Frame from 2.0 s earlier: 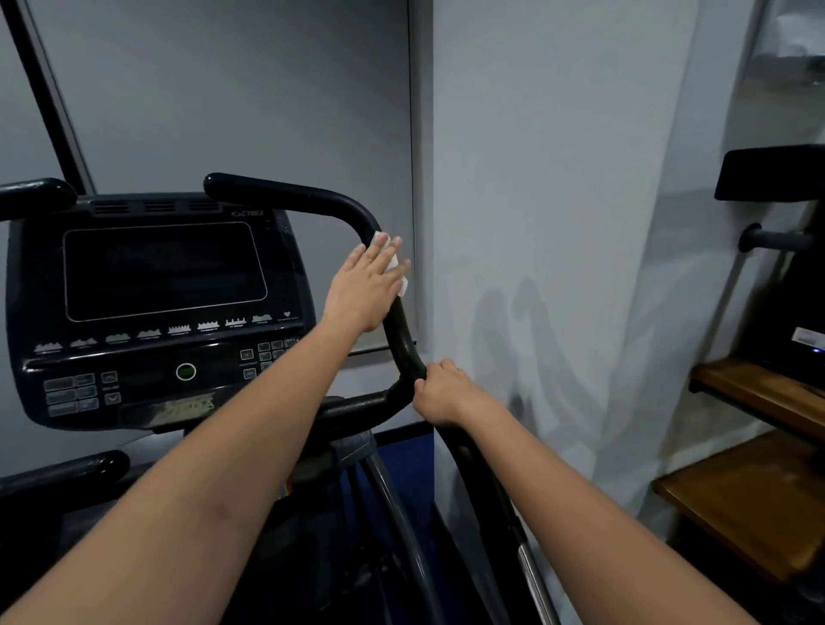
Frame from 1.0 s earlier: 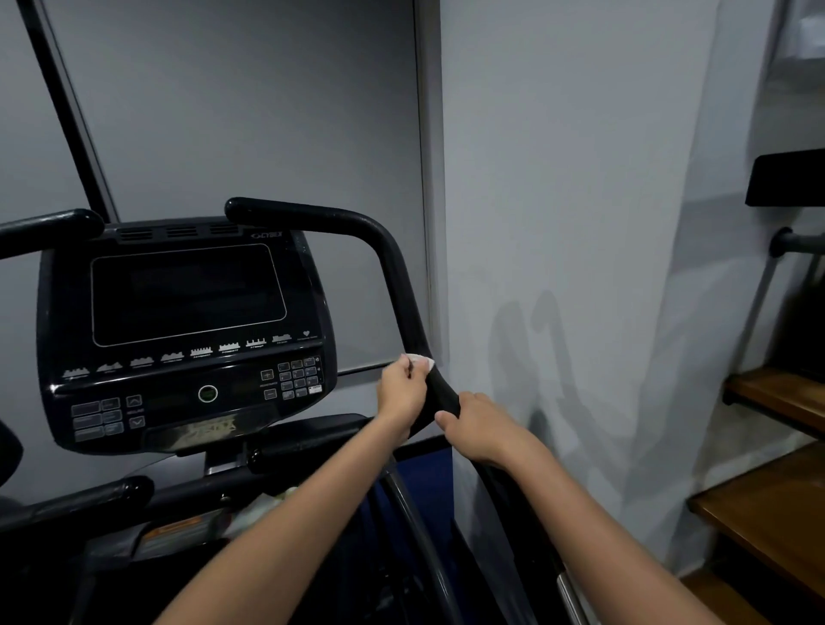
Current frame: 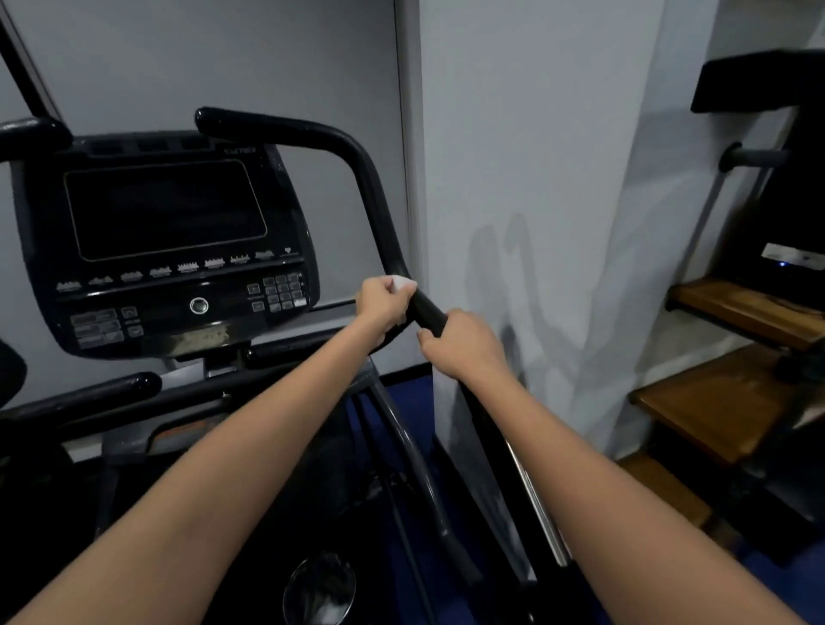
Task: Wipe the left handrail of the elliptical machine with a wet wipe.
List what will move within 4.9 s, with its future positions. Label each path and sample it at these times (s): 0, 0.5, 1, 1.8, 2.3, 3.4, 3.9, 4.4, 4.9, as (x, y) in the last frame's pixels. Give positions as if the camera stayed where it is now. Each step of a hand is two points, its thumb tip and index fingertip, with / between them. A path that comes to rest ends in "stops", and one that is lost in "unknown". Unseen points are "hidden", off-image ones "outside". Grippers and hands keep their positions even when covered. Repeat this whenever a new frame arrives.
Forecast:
white wet wipe: (402, 283) (400, 278) (406, 285) (417, 300) (421, 282) (361, 323) (341, 339) (355, 331) (369, 329)
left hand: (410, 284)/(406, 300) (417, 277)/(390, 281) (412, 263)/(393, 269) (419, 295)/(421, 321) (422, 289)/(427, 280) (357, 319)/(359, 323) (336, 326)/(339, 323) (356, 337)/(339, 328) (370, 332)/(356, 325)
right hand: (424, 327)/(442, 335) (425, 335)/(437, 340) (425, 333)/(438, 339) (429, 348)/(439, 346) (433, 351)/(440, 347) (396, 277)/(403, 272) (403, 281)/(408, 278) stops

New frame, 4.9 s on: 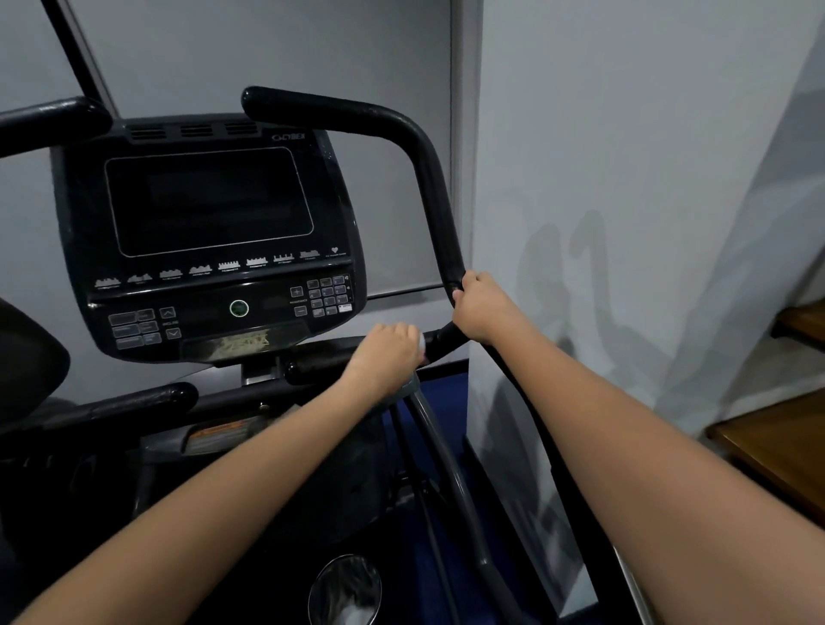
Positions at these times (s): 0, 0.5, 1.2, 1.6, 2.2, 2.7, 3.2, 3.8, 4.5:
white wet wipe: (420, 344) (358, 355) (369, 352) (357, 354) (338, 357) (382, 341) (316, 368) (394, 349) (412, 347)
left hand: (422, 348)/(406, 339) (365, 363)/(344, 354) (382, 365)/(355, 349) (387, 366)/(369, 344) (357, 372)/(329, 364) (412, 376)/(412, 365) (351, 360)/(321, 374) (403, 363)/(384, 346) (417, 355)/(396, 356)

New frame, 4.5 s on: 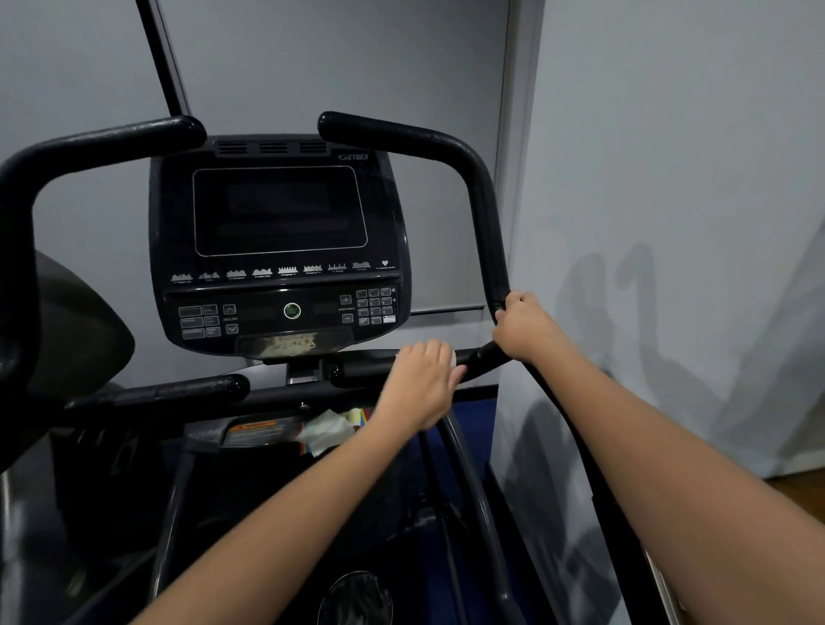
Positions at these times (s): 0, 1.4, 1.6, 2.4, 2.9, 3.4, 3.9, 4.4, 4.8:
white wet wipe: (452, 362) (423, 346) (478, 363) (464, 350) (380, 354) (432, 368) (402, 370) (372, 372) (446, 271)
left hand: (457, 370)/(436, 369) (429, 346)/(412, 354) (461, 380)/(456, 362) (466, 354)/(446, 358) (380, 346)/(369, 363) (429, 384)/(419, 355) (408, 345)/(394, 353) (372, 383)/(366, 357) (447, 279)/(442, 255)

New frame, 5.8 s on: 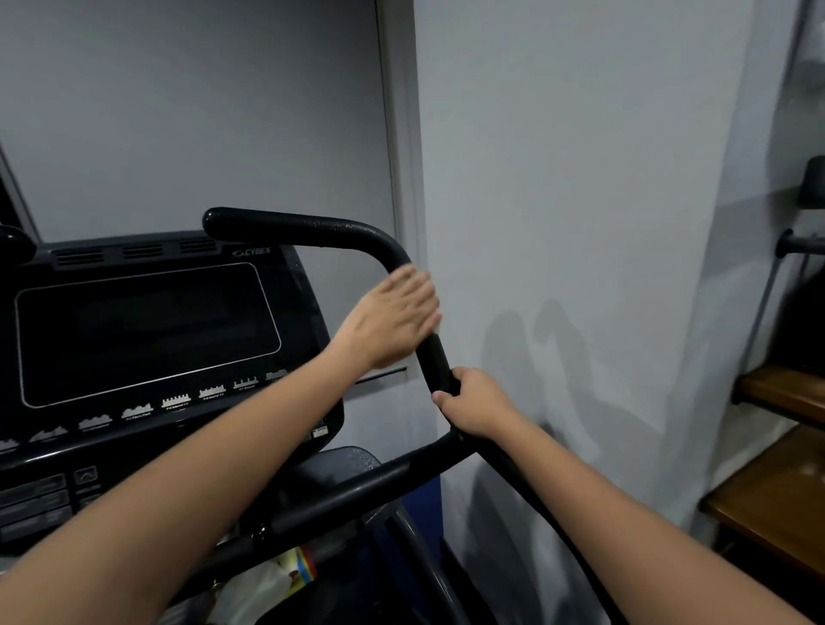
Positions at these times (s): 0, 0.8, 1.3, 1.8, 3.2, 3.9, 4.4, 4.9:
white wet wipe: (429, 338) (403, 267) (289, 228) (354, 234) hidden (224, 208) (285, 232) (318, 234)
left hand: (436, 314)/(421, 306) (392, 257)/(384, 249) (295, 230)/(277, 214) (350, 245)/(338, 226) (336, 208)/(310, 250) (237, 212)/(178, 197) (285, 223)/(306, 244) (312, 225)/(335, 243)
right hand: (436, 392)/(444, 392) (413, 334)/(429, 317) (409, 330)/(420, 320) (409, 337)/(423, 330) (409, 340)/(422, 328) (409, 338)/(420, 330) (409, 340)/(421, 331) (414, 344)/(419, 329)

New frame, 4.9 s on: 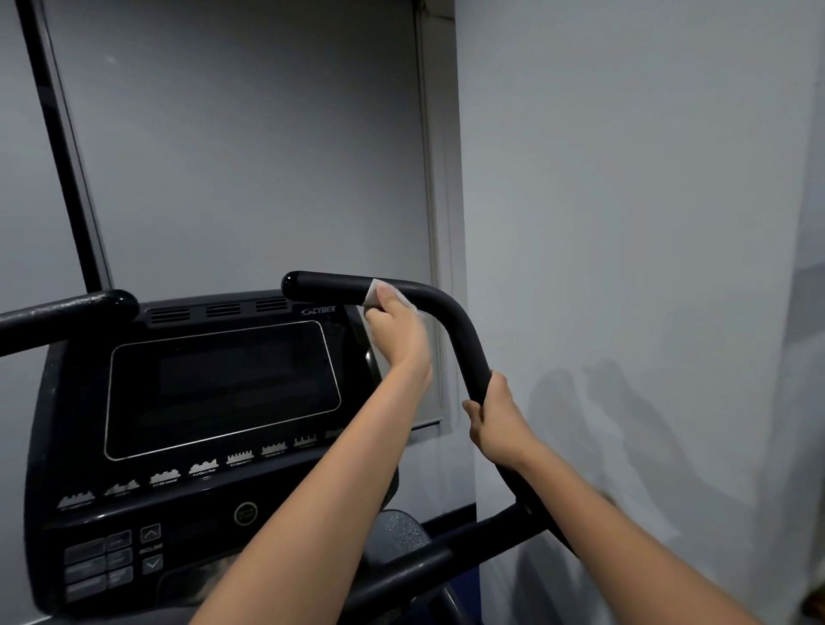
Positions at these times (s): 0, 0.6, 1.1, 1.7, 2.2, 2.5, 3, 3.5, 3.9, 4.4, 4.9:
white wet wipe: (383, 295) (466, 358) (464, 350) (461, 341) (441, 309) (367, 288) (311, 265) (398, 280) (418, 288) (443, 298) (285, 245)
left hand: (379, 287)/(397, 303) (471, 340)/(469, 369) (477, 348)/(468, 376) (475, 336)/(471, 364) (440, 290)/(436, 315) (350, 270)/(365, 296) (305, 263)/(308, 283) (464, 291)/(442, 306) (396, 277)/(386, 283) (435, 306)/(425, 293) (275, 249)/(269, 247)
right hand: (472, 405)/(478, 389) (471, 412)/(484, 396) (470, 415)/(486, 399) (470, 417)/(487, 408) (472, 417)/(489, 409) (472, 417)/(488, 411) (473, 416)/(487, 410) (473, 418)/(487, 411) (472, 418)/(486, 411) (471, 419)/(487, 408) (408, 330)/(436, 272)

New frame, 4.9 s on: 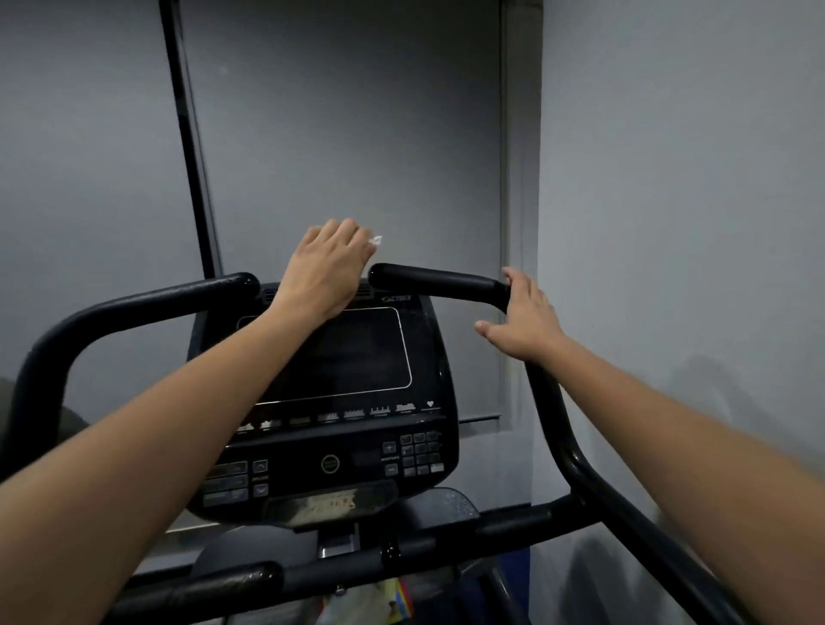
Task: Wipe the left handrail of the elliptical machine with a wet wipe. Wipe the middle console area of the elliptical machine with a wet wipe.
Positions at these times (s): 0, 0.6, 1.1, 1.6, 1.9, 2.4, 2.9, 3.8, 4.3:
white wet wipe: (375, 241) (145, 251) (174, 263) (199, 273) (214, 279) hidden hidden hidden hidden
left hand: (367, 244)/(361, 242) (130, 250)/(142, 250) (237, 264)/(248, 277) (157, 287)/(165, 291) (210, 288)/(206, 292) (237, 276)/(240, 276) (114, 280)/(115, 307) (211, 265)/(209, 285) (96, 309)/(102, 308)
right hand: (477, 322)/(507, 269) (274, 268)/(277, 246) (388, 256)/(404, 266) (401, 257)/(406, 269) (393, 263)/(408, 277) stops

